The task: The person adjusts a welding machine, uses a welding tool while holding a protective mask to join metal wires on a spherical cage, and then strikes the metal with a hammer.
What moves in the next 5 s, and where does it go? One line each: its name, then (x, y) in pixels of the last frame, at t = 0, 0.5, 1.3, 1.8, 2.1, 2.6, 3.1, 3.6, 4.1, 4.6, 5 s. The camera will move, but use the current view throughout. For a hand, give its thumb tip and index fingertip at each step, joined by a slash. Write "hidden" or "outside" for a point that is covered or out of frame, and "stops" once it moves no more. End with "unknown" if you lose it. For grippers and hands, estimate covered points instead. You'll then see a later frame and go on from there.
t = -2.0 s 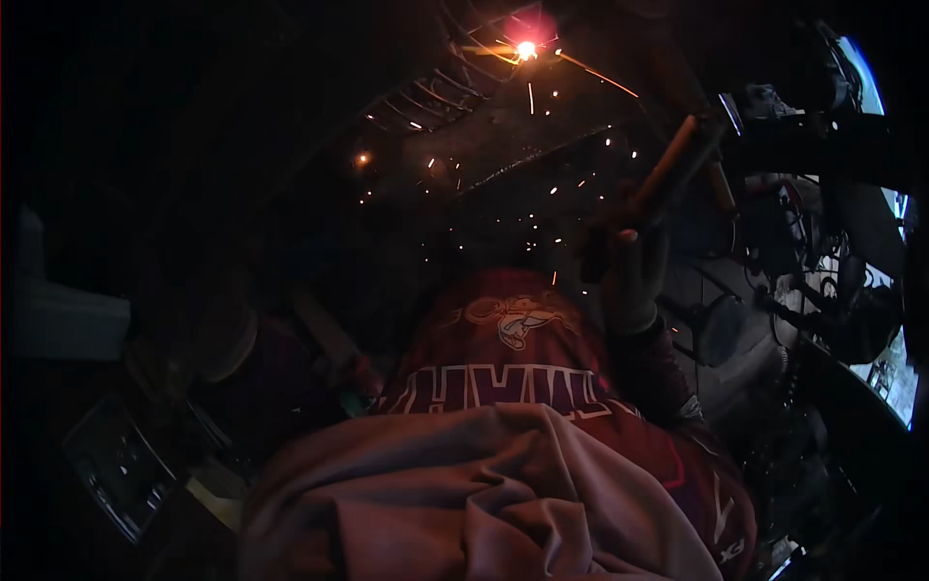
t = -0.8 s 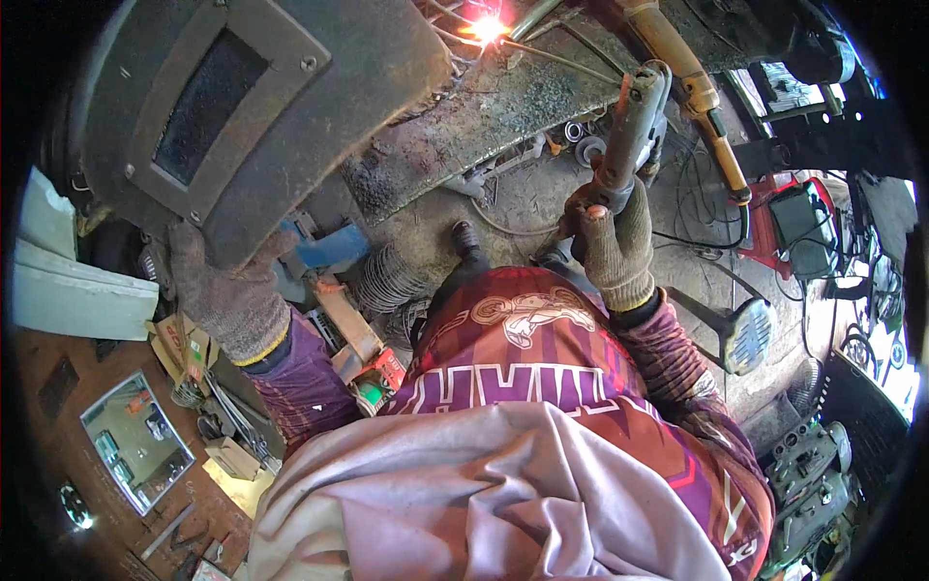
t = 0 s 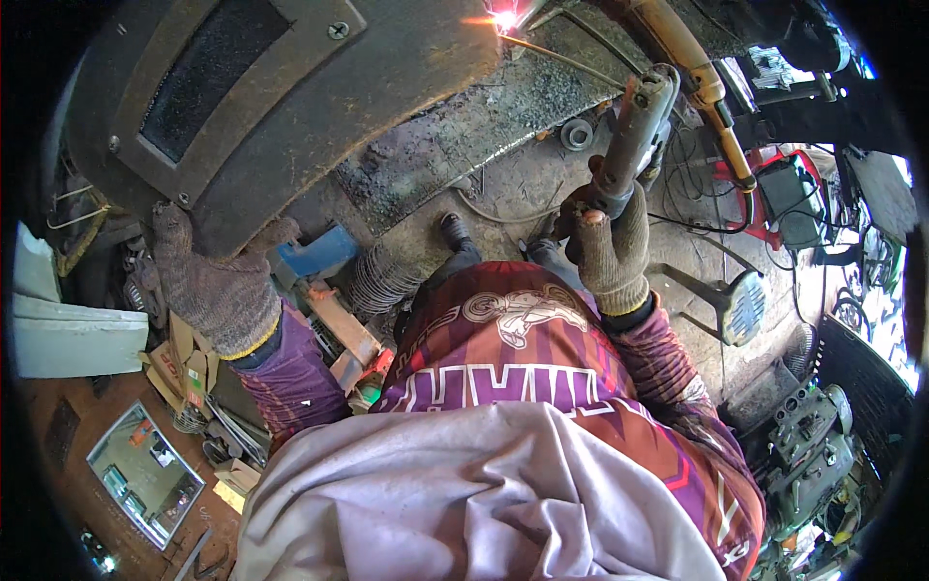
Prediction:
handheld welding mask: (269, 94) (399, 112) (453, 122) (322, 118) (237, 104) (258, 103) (389, 110) (435, 114) (276, 84) (263, 89) (328, 91)
electrode holder with welding rod: (636, 141) (638, 175) (650, 164) (658, 156) (641, 151) (638, 147) (624, 196) (637, 176) (651, 155) (637, 143) (632, 141)
left hand: (153, 240)/(170, 166) (230, 223)/(215, 176) (272, 236)/(252, 196) (177, 267)/(170, 215) (147, 264)/(147, 205) (153, 246)/(155, 176) (224, 240)/(223, 169) (302, 230)/(267, 198) (149, 264)/(167, 174) (180, 226)/(159, 177) (192, 219)/(206, 162)
right hand: (589, 212)/(598, 161) (593, 210)/(594, 180) (582, 215)/(593, 184) (608, 221)/(597, 194) (589, 226)/(600, 169) (583, 217)/(597, 166) (588, 213)/(588, 175) (580, 210)/(588, 177) (605, 220)/(607, 170) (589, 214)/(596, 165) (583, 212)/(593, 164)

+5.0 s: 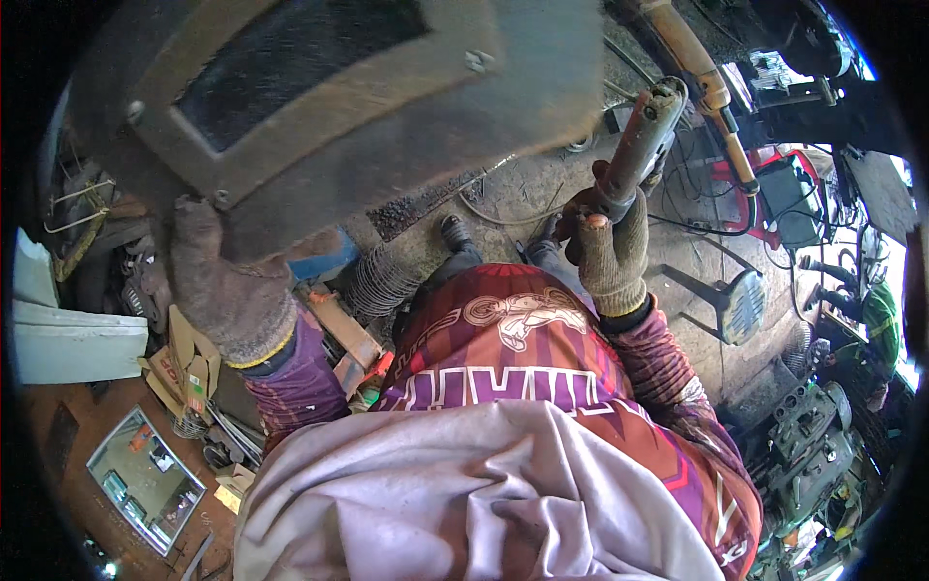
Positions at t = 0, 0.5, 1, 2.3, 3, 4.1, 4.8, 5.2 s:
handheld welding mask: (334, 94) (479, 118) (465, 114) (352, 95) (299, 87) (322, 85) (476, 102) (226, 73)
electrode holder with welding rod: (640, 148) hidden hidden (635, 149) (665, 161) (634, 132) (654, 130) (665, 129)
left hand: (193, 228)/(206, 167) (308, 235)/(274, 187) (279, 226)/(265, 178) (187, 223)/(190, 157) (161, 261)/(158, 174) (183, 224)/(194, 157) (265, 231)/(259, 160) (111, 261)/(125, 170)
right hand: (593, 219)/(600, 170) (578, 226)/(587, 197) (585, 219)/(585, 189) (587, 215)/(587, 189) (597, 215)/(604, 180) (593, 203)/(596, 169) (611, 212)/(621, 177) (624, 201)/(624, 153)

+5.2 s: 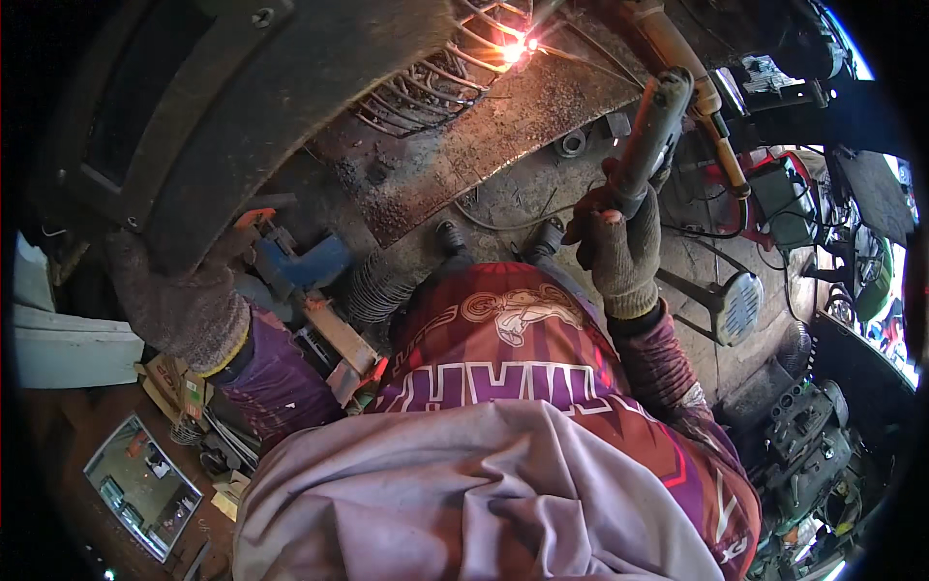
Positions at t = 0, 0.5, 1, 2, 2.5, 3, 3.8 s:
handheld welding mask: (225, 94) (263, 94) (365, 106) (414, 117) (303, 104) (267, 94) (264, 106)
electrode holder with welding rod: (649, 142) (632, 134) (637, 150) (595, 240) (663, 166) (629, 183) (610, 164)
left hand: (119, 275)/(130, 188) (147, 248)/(143, 193) (188, 237)/(187, 170) (277, 228)/(238, 183) (174, 242)/(170, 191) (146, 227)/(163, 163) (149, 261)/(169, 181)
right hand: (607, 215)/(610, 165) (601, 205)/(600, 165) (599, 202)/(598, 168) (625, 187)/(601, 173) (607, 232)/(620, 187) (573, 238)/(595, 205) (563, 228)/(589, 192)

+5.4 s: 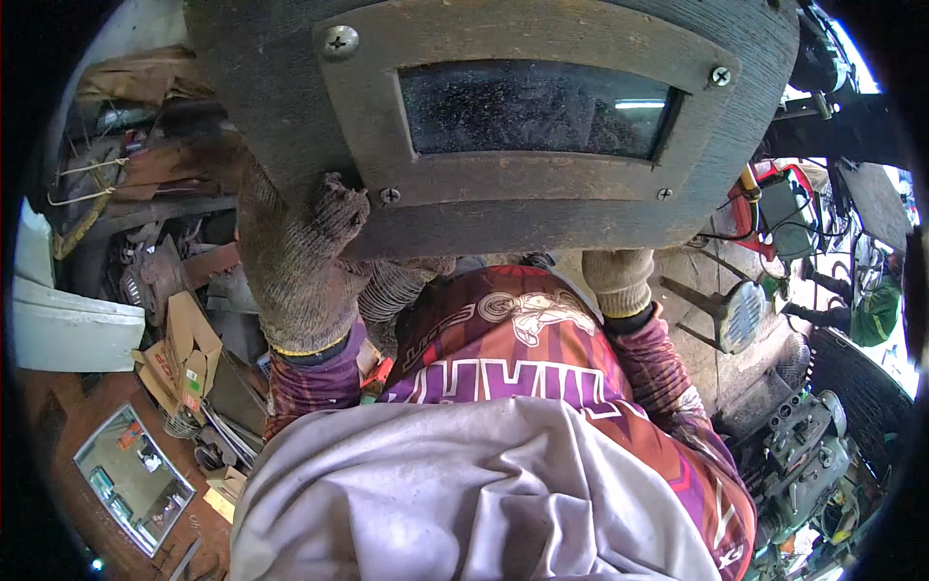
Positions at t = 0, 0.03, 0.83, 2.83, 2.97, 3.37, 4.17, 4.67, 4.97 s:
handheld welding mask: (508, 123) (507, 123) (297, 69) (323, 65) (302, 55) (327, 68) (449, 107) (452, 106) (273, 59)
electrode holder with welding rod: hidden hidden (655, 158) (664, 155) (661, 156) (648, 150) (617, 204) (596, 239) (657, 156)
left hand: (347, 252)/(354, 205) (342, 250)/(353, 204) (154, 215)/(177, 141) (183, 208)/(197, 134) (155, 218)/(182, 133) (152, 220)/(201, 123) (249, 212)/(242, 140) (252, 210)/(257, 143) (146, 216)/(153, 146)
right hand: (584, 226)/(589, 207) (584, 224)/(589, 203) (619, 221)/(618, 179) (649, 210)/(632, 176) (627, 210)/(622, 174) (616, 211)/(612, 175) (606, 206)/(604, 181) (627, 228)/(624, 184) (619, 219)/(621, 176)

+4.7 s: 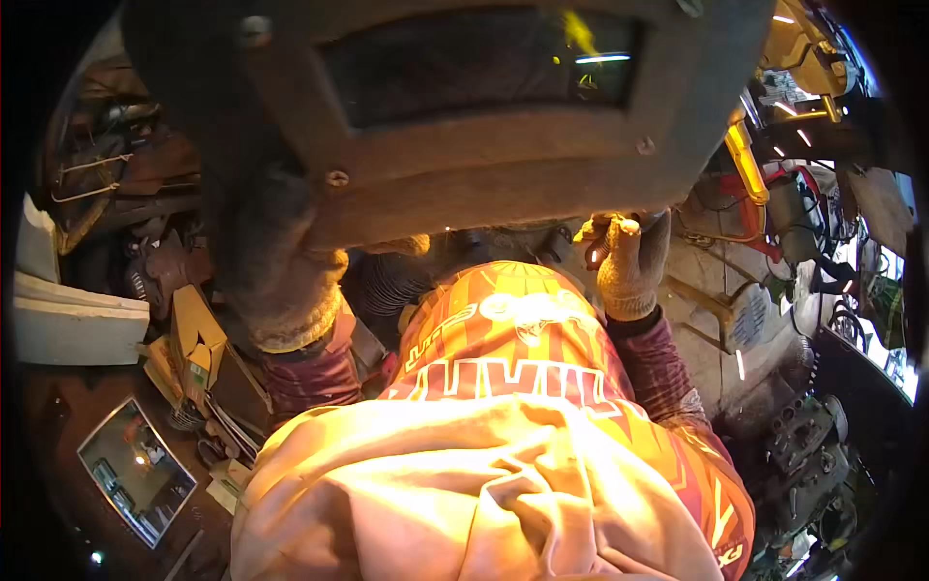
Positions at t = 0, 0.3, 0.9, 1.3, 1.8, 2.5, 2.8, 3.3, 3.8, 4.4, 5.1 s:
handheld welding mask: (457, 109) (282, 59) (340, 75) (476, 119) (507, 123) (280, 60) (327, 71) (469, 107) (481, 107) (262, 64) (435, 103)
electrode holder with welding rod: (598, 240) (662, 159) (644, 152) hidden hidden (658, 157) (646, 152) hidden hidden (661, 161) hidden
left hand: (261, 209)/(266, 142) (157, 212)/(164, 144) (184, 203)/(189, 137) (309, 218)/(278, 171) (335, 225)/(304, 189) (130, 222)/(157, 138) (146, 219)/(178, 123) (263, 209)/(243, 156) (299, 203)/(285, 160) (155, 213)/(152, 166) (234, 235)/(220, 170)
right hand: (629, 230)/(628, 186) (622, 221)/(625, 178) (607, 213)/(612, 182) (600, 212)/(600, 201) (592, 225)/(599, 205) (617, 217)/(625, 175) (612, 208)/(614, 175) (605, 211)/(611, 183) (596, 234)/(609, 207) (624, 220)/(623, 184) (597, 211)/(608, 180)

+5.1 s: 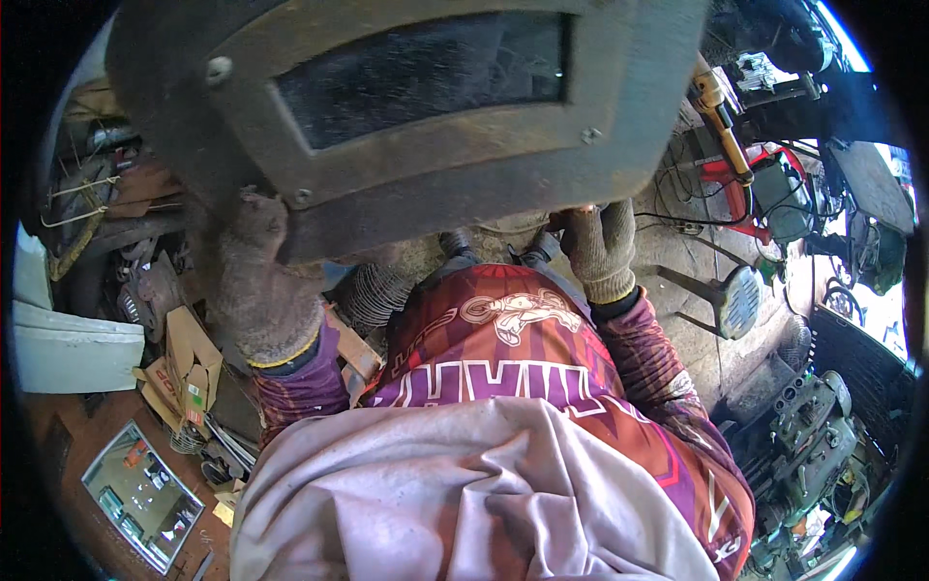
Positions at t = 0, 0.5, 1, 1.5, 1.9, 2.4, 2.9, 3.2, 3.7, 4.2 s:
handheld welding mask: (414, 109) (487, 128) (331, 90) (316, 81) (453, 109) (430, 100) (277, 65) (280, 54) (273, 84) (299, 72)
electrode holder with welding rod: hidden hidden (621, 144) (614, 142) (629, 154) (646, 170) (663, 187) (689, 154) (613, 162) (600, 155)
left hand: (228, 245)/(212, 184) (346, 256)/(332, 221) (176, 228)/(188, 159) (164, 217)/(185, 137) (260, 211)/(235, 166) (294, 200)/(282, 153) (151, 184)/(179, 125) (156, 177)/(177, 121) (155, 221)/(163, 153) (162, 177)/(192, 118)
right hand: (578, 203)/(587, 173) (564, 232)/(573, 204) (589, 202)/(592, 169) (585, 198)/(586, 166) (576, 208)/(578, 186) (581, 218)/(586, 189) (634, 223)/(629, 187) (656, 198)/(636, 168) (577, 221)/(573, 208) (562, 212)/(561, 207)

